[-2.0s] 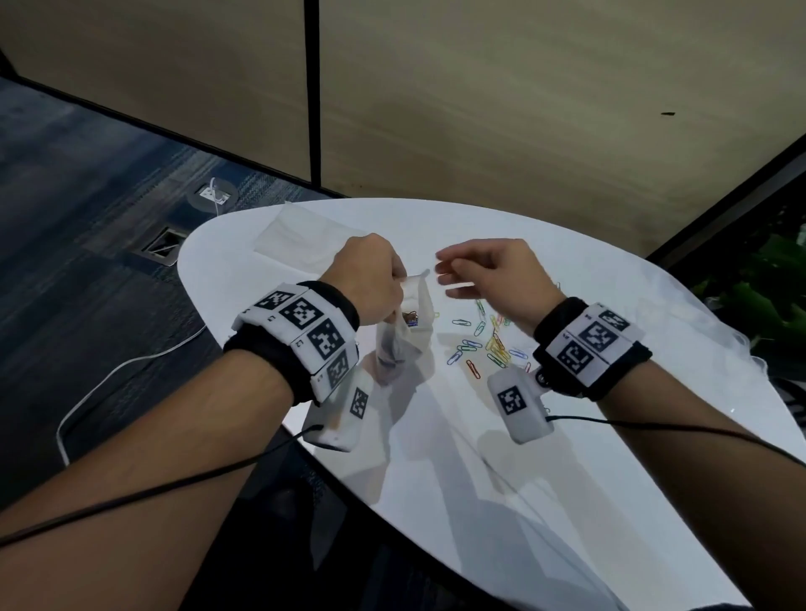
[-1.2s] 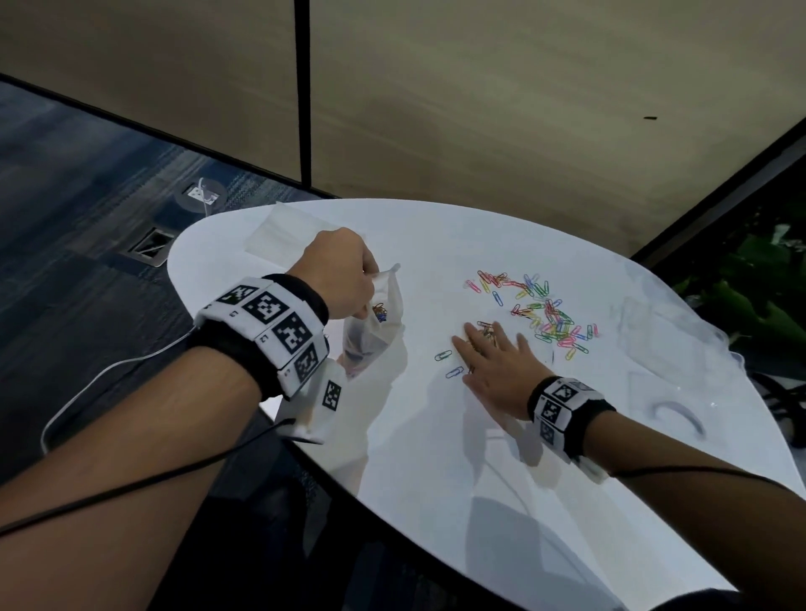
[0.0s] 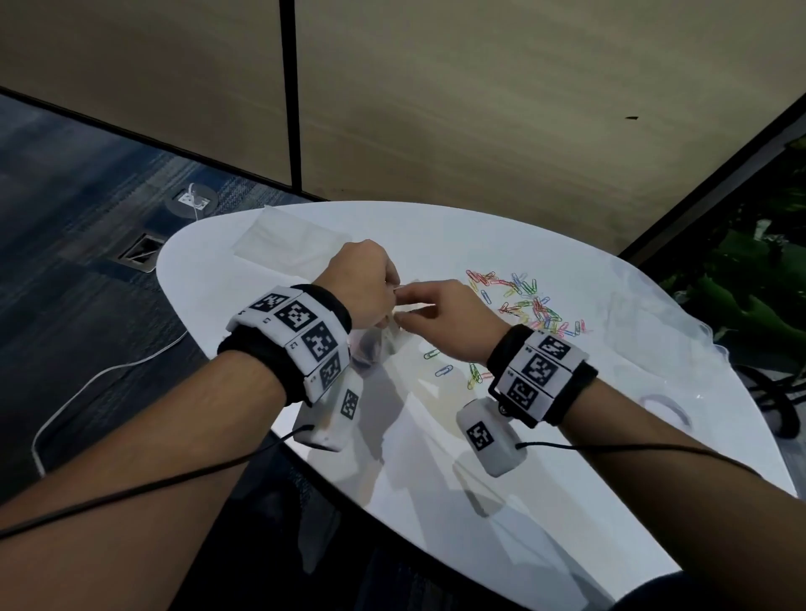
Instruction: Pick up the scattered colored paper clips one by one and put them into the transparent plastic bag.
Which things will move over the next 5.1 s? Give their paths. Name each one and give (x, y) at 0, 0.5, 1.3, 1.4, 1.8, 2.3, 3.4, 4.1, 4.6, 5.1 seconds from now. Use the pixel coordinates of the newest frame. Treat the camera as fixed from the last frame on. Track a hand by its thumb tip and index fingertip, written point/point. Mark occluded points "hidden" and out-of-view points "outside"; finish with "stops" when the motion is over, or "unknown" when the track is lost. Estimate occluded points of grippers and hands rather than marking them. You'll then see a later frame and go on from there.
clear plastic bag of paper clips: (375, 335) (380, 329) (390, 336) (393, 337) (388, 345) (396, 339) (430, 342) (459, 337) stops
bunch of colored paper clips: (529, 302) (529, 302) (529, 302) (529, 302) (529, 302) (529, 302) (544, 306) (550, 306) (528, 302) (521, 304)
left hand: (381, 286)/(396, 302) (365, 284)/(385, 294) (387, 289)/(404, 295) (390, 291)/(407, 296) (398, 292)/(413, 298) (390, 290)/(408, 296) (451, 297)/(459, 303) (474, 287)/(482, 293) (461, 283)/(474, 289) (464, 284)/(474, 289)
right hand: (403, 315)/(388, 305) (446, 401)/(429, 363) (517, 357)/(512, 367) (507, 343)/(506, 349) (421, 325)/(413, 317) (509, 397)/(491, 363) (542, 331)/(547, 328) (553, 389)/(586, 367) (541, 320)/(563, 296) (552, 324)/(554, 340)

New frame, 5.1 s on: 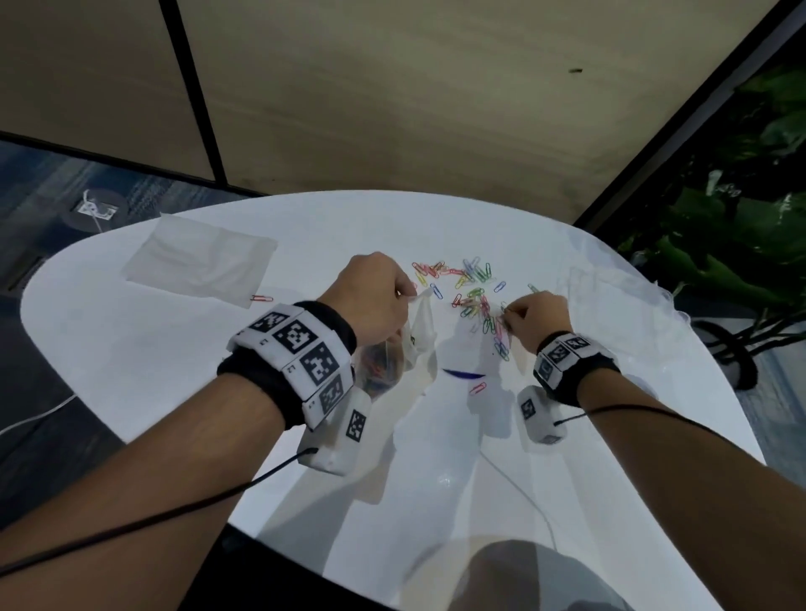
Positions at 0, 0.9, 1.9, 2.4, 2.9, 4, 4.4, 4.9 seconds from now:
clear plastic bag of paper clips: (397, 349) (392, 348) (386, 351) (374, 354) (334, 347) (347, 351) (341, 367) (248, 369)
bunch of colored paper clips: (472, 297) (476, 299) (477, 316) hidden hidden (468, 324) stops
left hand: (398, 292)/(412, 294) (391, 291)/(406, 293) (385, 296)/(400, 301) (367, 299)/(390, 310) (300, 292)/(321, 294) (333, 298)/(352, 306) (324, 302)/(347, 314) (177, 329)/(201, 332)
right hand: (509, 313)/(512, 330) (511, 285)/(525, 276) (482, 294)/(479, 291) (395, 311)/(384, 312) (376, 273)/(348, 274) (432, 286)/(427, 281) (360, 323)/(338, 316) (287, 316)/(255, 300)

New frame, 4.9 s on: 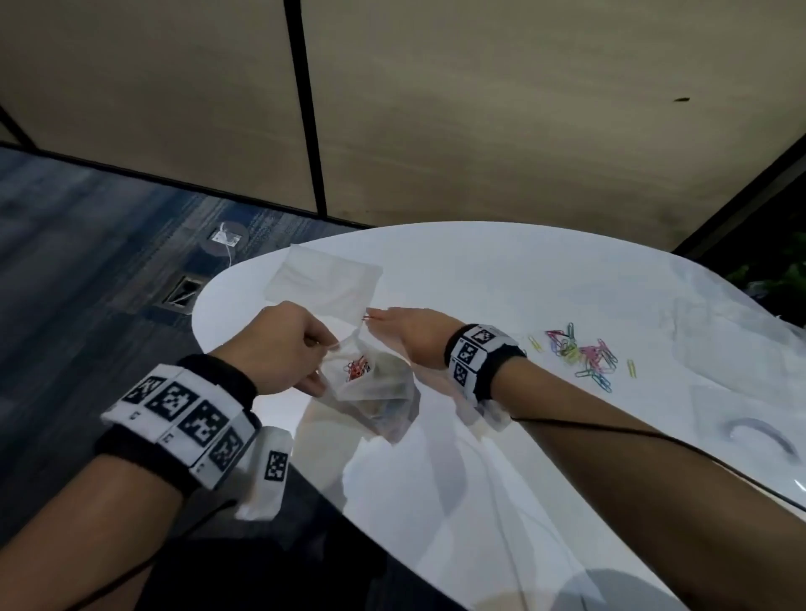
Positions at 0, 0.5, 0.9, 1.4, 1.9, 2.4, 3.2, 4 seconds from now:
clear plastic bag of paper clips: (371, 382) (408, 384) (462, 375) (499, 374) (501, 374) (501, 373) (505, 375) (484, 372)
bunch of colored paper clips: (582, 353) (582, 355) (573, 356) (581, 361) (587, 366) (569, 366) (586, 393) (573, 384)
left hand: (320, 343)/(335, 346) (389, 329)/(406, 336) (458, 320)/(476, 327) (497, 324)/(514, 331) (487, 323)/(510, 334) (495, 325)/(511, 328) (494, 333)/(514, 338) (466, 338)/(482, 336)
right hand: (395, 335)/(367, 320) (531, 364)/(518, 333) (575, 358)/(573, 374) (538, 333)/(533, 343) (610, 366)/(620, 345) (581, 370)/(575, 384) (558, 325)/(544, 327) (583, 409)/(565, 372)

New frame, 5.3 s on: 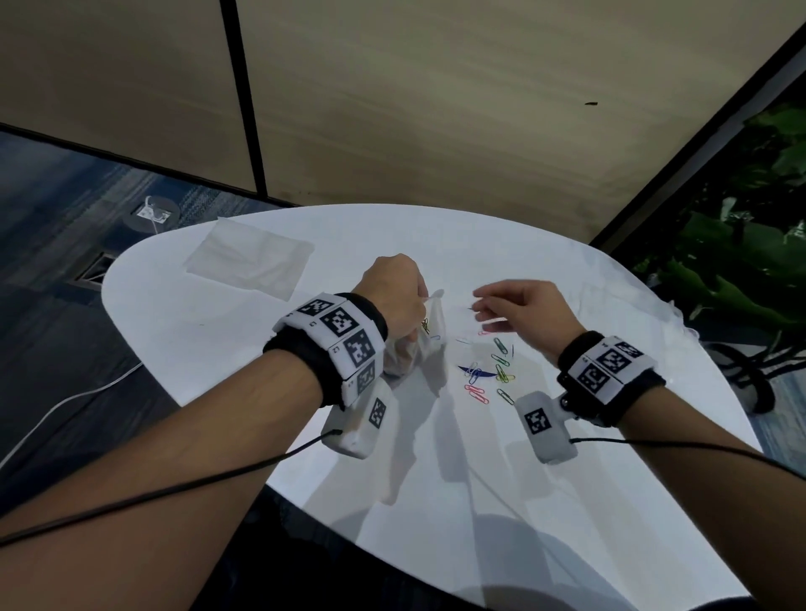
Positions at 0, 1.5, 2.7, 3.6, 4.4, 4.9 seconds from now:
bunch of colored paper clips: (495, 372) (495, 372) (497, 388) (496, 390) hidden hidden
pinkish-red paper clip: (479, 397) (479, 397) (479, 397) (479, 397) (479, 397) (457, 402)
left hand: (403, 301)/(424, 309) (413, 301)/(429, 308) (405, 301)/(421, 305) (421, 309)/(436, 311) (419, 303)/(437, 311) (408, 302)/(423, 306)
right hand: (488, 300)/(476, 296) (462, 302)/(463, 295) (510, 408)/(498, 387) (504, 395)/(508, 392) (482, 342)/(485, 337) (461, 401)/(462, 397)

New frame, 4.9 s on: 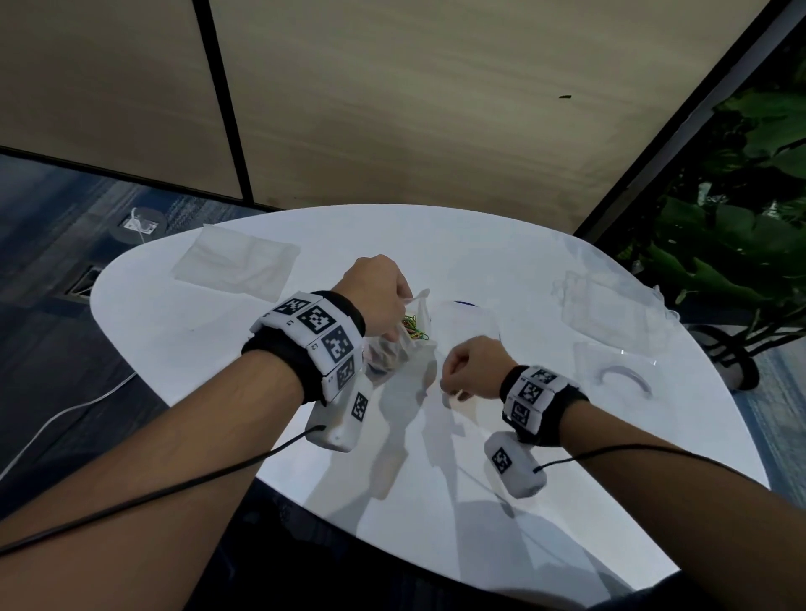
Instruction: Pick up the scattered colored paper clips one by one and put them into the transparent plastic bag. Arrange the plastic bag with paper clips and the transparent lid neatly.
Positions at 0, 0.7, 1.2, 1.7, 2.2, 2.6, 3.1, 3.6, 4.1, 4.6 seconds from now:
clear plastic bag of paper clips: (398, 340) (399, 340) (398, 339) (420, 333) (416, 313) stops
empty clear plastic bag: (237, 262) (237, 262) (237, 262) (237, 262) (237, 262) (253, 265) (400, 233) (513, 350) (514, 355) (507, 362)
clear plastic tray: (615, 312) (615, 312) (615, 312) (615, 312) (615, 312) (600, 305) (523, 330) (493, 369) stops
transparent lid with curved handle: (625, 382) (625, 382) (625, 382) (625, 382) (625, 382) (625, 382) (625, 382) (625, 382) (619, 391) (646, 306)
left hand: (391, 296)/(407, 300) (387, 286)/(403, 301) (429, 296)/(425, 307) (390, 280)/(383, 287) (311, 297)/(309, 280) (276, 291)/(274, 259) (367, 242)/(389, 236) (469, 367)/(521, 347) (490, 334)/(517, 316) (466, 355)/(505, 344)
right hand: (449, 391)/(450, 387) (425, 316)/(424, 309) (427, 312)/(425, 321) (465, 305)/(466, 312) (552, 317)/(564, 296) (608, 337)/(604, 330) (527, 366)/(519, 365) (603, 387)/(626, 361) (618, 394)/(674, 379) (687, 303)/(681, 261)

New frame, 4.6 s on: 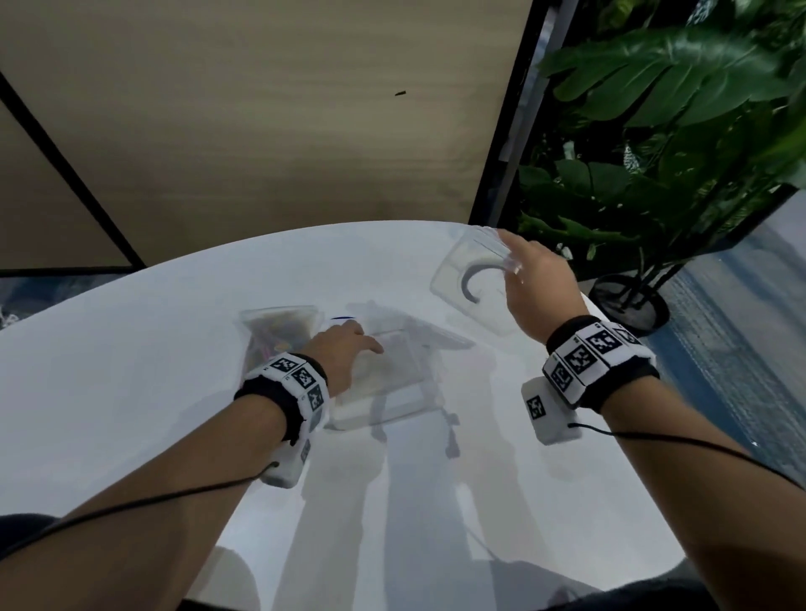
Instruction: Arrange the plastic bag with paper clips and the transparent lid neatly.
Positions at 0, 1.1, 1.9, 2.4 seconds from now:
transparent lid with curved handle: (484, 280) (373, 361) (368, 358) (367, 367)
left hand: (337, 372)/(380, 350) (340, 368)/(315, 349) (317, 366)/(309, 335) (317, 370)/(307, 377)
right hand: (515, 267)/(499, 228) (420, 338)/(420, 325) (417, 340)/(415, 334) (420, 358)/(424, 356)

